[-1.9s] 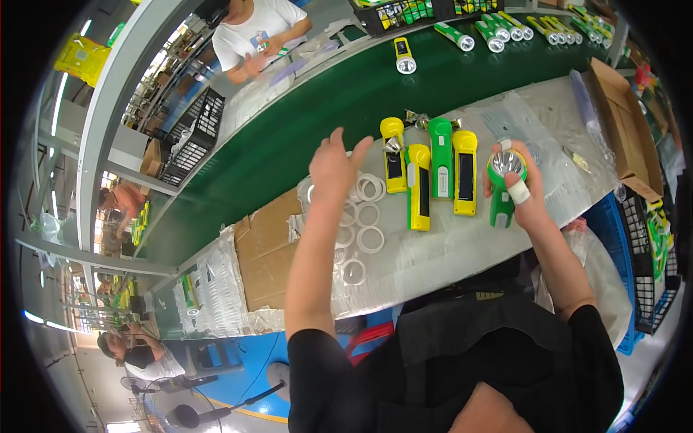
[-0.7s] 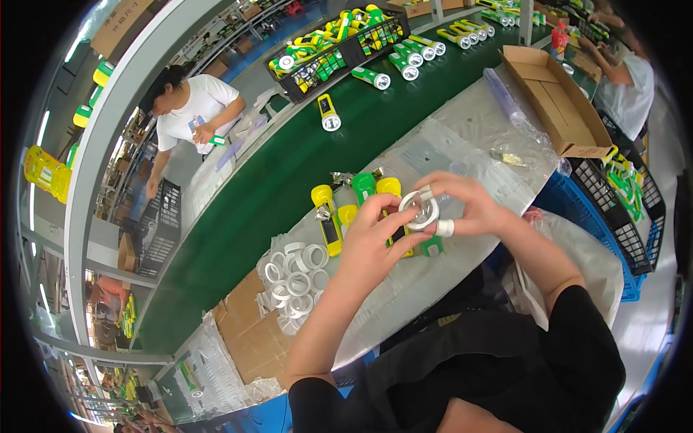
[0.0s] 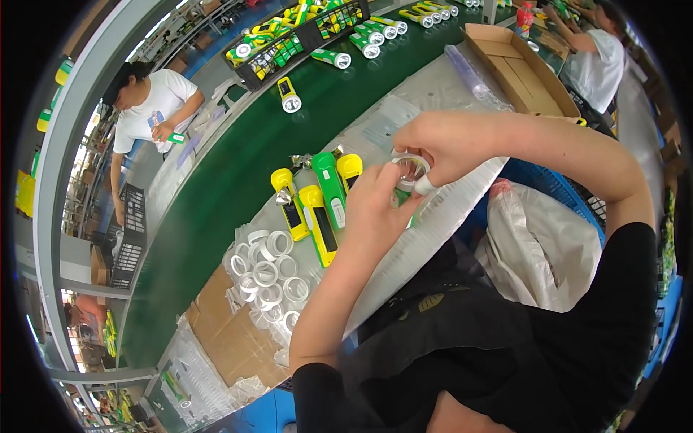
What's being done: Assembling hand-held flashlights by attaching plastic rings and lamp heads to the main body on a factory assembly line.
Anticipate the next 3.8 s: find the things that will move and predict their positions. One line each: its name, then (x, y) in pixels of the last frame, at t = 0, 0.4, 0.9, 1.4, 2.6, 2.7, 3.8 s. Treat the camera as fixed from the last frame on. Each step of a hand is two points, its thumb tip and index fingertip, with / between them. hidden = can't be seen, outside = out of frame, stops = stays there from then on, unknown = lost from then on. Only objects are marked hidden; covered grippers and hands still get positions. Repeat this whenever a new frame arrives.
green and yellow flashlight: (405, 197) (406, 207) (402, 214) (364, 189) (317, 80) (333, 80) (333, 80)
green and yellow flashlight: (352, 180) (352, 180) (352, 180) (352, 180) (358, 191) (356, 193) (431, 249)
white plastic ring: (410, 172) (409, 174) (412, 180) (398, 162) (339, 88) (368, 78) (368, 78)
left hand: (421, 193)/(409, 174) (422, 191)/(411, 170) (416, 195)/(403, 165) (414, 195)/(395, 155) (390, 225)/(379, 203) (387, 226)/(376, 204) (403, 214)/(407, 201)
right hand: (426, 184)/(418, 165) (413, 194)/(422, 155) (416, 191)/(407, 161) (399, 170)/(397, 146) (358, 99)/(357, 88) (354, 103)/(355, 95) (408, 245)/(398, 220)

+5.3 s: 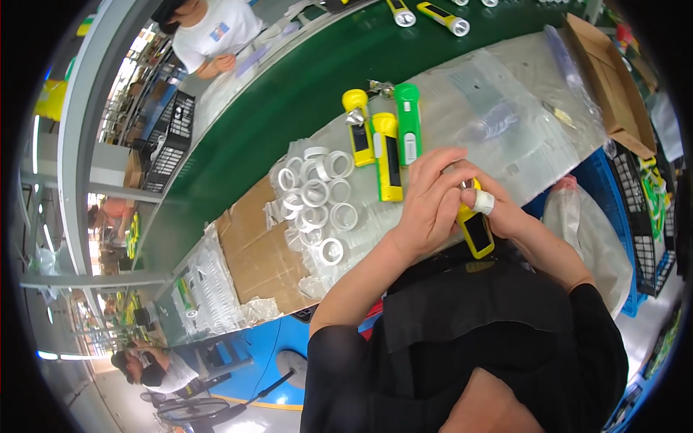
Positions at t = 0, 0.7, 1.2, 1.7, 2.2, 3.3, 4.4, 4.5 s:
green and yellow flashlight: (473, 222) (457, 159) (468, 163) (482, 168) (484, 166) (508, 228) (434, 13) (434, 13)
green and yellow flashlight: (408, 124) (408, 124) (408, 124) (408, 124) (408, 124) (408, 124) (421, 109) (437, 120)
white plastic ring: hidden (387, 127) (443, 134) (489, 137) (495, 138) (573, 226) (458, 19) (458, 19)
left hand: (454, 193)/(465, 164) (401, 149)/(382, 124) (454, 164)/(445, 132) (498, 169)/(493, 137) (500, 167)/(497, 139) (506, 286)/(529, 226) (431, 125)/(414, 93) (441, 130)/(418, 99)
right hand: (460, 189)/(444, 173) (444, 143)/(437, 116) (453, 152)/(444, 105) (520, 151)/(502, 127) (525, 143)/(512, 131) (553, 234)/(518, 176) (426, 89)/(424, 103) (436, 97)/(429, 101)

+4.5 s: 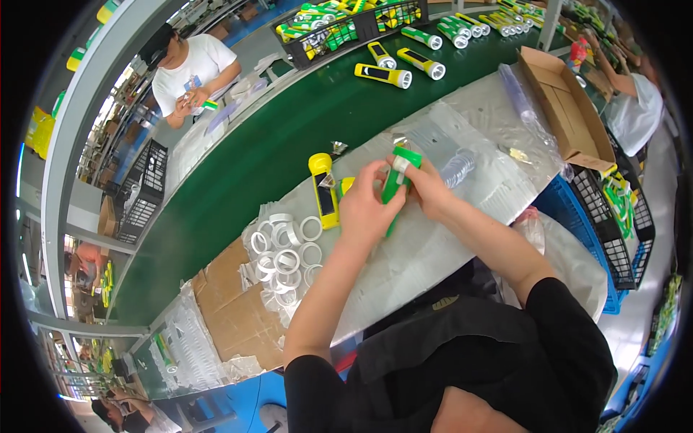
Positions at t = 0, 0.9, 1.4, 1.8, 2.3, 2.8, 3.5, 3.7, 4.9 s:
green and yellow flashlight: (397, 182) (459, 261) (474, 248) (444, 275) (417, 215) (413, 217) (434, 216) (437, 219) (437, 223)
white plastic ring: hidden hidden hidden hidden hidden (384, 195) (432, 189) (443, 188) (440, 189)
left hand: (402, 189)/(380, 161) (459, 230)/(455, 200) (445, 207)/(441, 179) (423, 249)/(436, 227) (320, 235)/(311, 217) (397, 218)/(387, 197) (430, 220)/(431, 189) (450, 217)/(444, 191) (445, 213)/(445, 189)
right hand: (396, 157)/(390, 160) (448, 226)/(438, 211) (467, 216)/(451, 207) (425, 251)/(410, 246) (407, 199)/(393, 180) (394, 206)/(388, 179) (444, 206)/(440, 174) (467, 200)/(448, 180) (447, 230)/(448, 182)

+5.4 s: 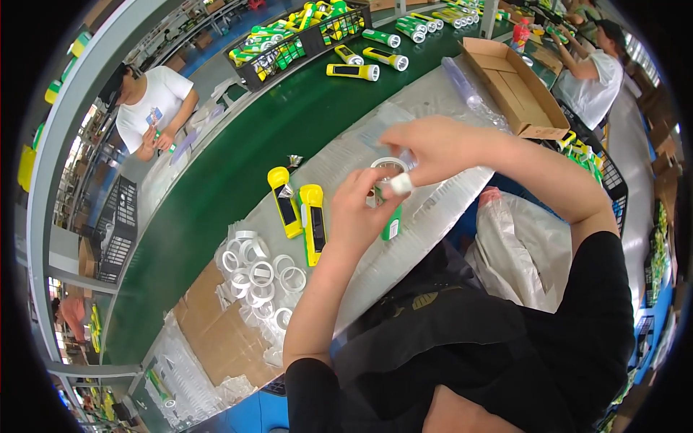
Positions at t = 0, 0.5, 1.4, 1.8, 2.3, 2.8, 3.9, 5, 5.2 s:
green and yellow flashlight: (390, 211) (390, 209) (526, 116) (504, 103) (499, 138) (543, 91) (572, 166) (503, 84) (498, 75)
white plastic ring: (389, 175) (371, 196) (514, 103) (488, 93) (480, 125) (535, 72) (579, 146) (496, 78) (493, 71)
shallow cardboard box: (514, 88) (514, 88) (514, 88) (514, 88) (515, 108) (514, 106) (516, 147) (488, 132) (488, 132)
plastic sleeve of clear lenses: (460, 83) (460, 83) (460, 83) (452, 81) (440, 89) stops
left hand: (404, 194)/(395, 174) (376, 185)/(366, 188) (486, 109)/(470, 84) (448, 101)/(448, 91) (487, 120)/(473, 99) (479, 98)/(469, 79) (484, 147)/(490, 122) (386, 185)/(380, 159) (327, 232)/(303, 209)
right hand: (391, 191)/(406, 156) (369, 235)/(379, 214) (521, 136)/(526, 121) (507, 120)/(511, 111) (502, 161)/(503, 144) (531, 104)/(538, 102) (558, 169)/(558, 165) (512, 93)/(512, 82) (499, 73)/(498, 60)

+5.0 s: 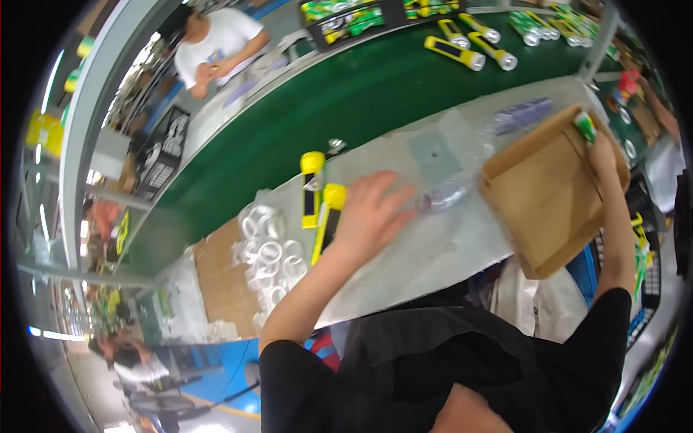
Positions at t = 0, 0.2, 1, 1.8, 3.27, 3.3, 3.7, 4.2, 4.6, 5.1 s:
green and yellow flashlight: (328, 222) (332, 221) (361, 319) (429, 299) (337, 275) (336, 277) (349, 277) (345, 301) (357, 294) (350, 293)
white plastic ring: hidden hidden hidden hidden (279, 272) (277, 272) (306, 278) (320, 305) (345, 296) (336, 287)
left hand: (408, 215)/(409, 187) (342, 233)/(325, 203) (348, 237)/(366, 226) (426, 214)/(424, 186) (314, 270)/(304, 244) (317, 266)/(306, 242) (358, 266)/(343, 242) (390, 264)/(384, 234) (412, 255)/(400, 236) (404, 245)/(393, 225)
right hand: (593, 141)/(597, 129) (586, 118)/(589, 102) (350, 315)/(345, 287) (437, 253)/(425, 239) (348, 252)/(348, 221) (347, 254)/(346, 223) (349, 261)/(345, 220) (397, 249)/(380, 212) (428, 252)/(399, 222) (397, 235)/(417, 199)

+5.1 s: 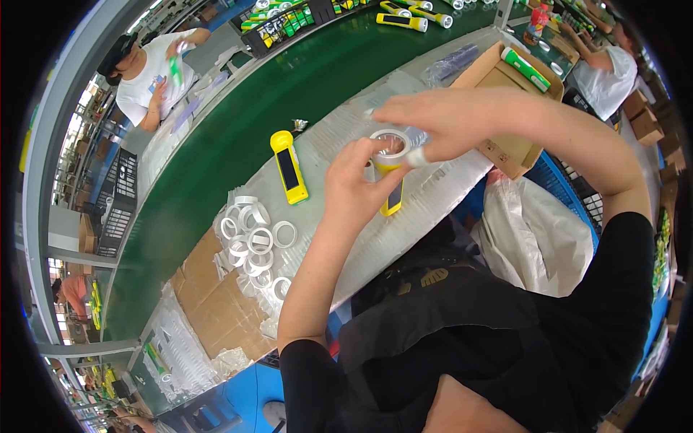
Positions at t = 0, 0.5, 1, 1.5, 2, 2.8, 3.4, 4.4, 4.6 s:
green and yellow flashlight: (391, 182) (384, 184) (442, 243) (519, 74) (513, 107) stops
green and yellow flashlight: (288, 168) (288, 168) (288, 168) (287, 161) (399, 188) (439, 205) (438, 201) (366, 187) (373, 186)
white plastic ring: (390, 146) (377, 146) (408, 243) (510, 66) (490, 93) stops
white plastic ring: hidden hidden hidden hidden hidden hidden hidden (301, 181) (338, 164)
left hand: (406, 167)/(392, 147) (396, 165)/(377, 146) (454, 265)/(424, 211) (307, 169)/(285, 143) (382, 200)/(363, 164) (428, 172)/(423, 144) (407, 185)/(410, 152) (315, 201)/(299, 177) (349, 186)/(340, 171)
right hand: (398, 155)/(404, 122) (394, 162)/(399, 122) (439, 279)/(410, 250) (526, 84)/(527, 75) (381, 158)/(370, 145) (424, 175)/(413, 165) (420, 178)/(399, 168) (347, 176)/(337, 159) (348, 186)/(335, 155)

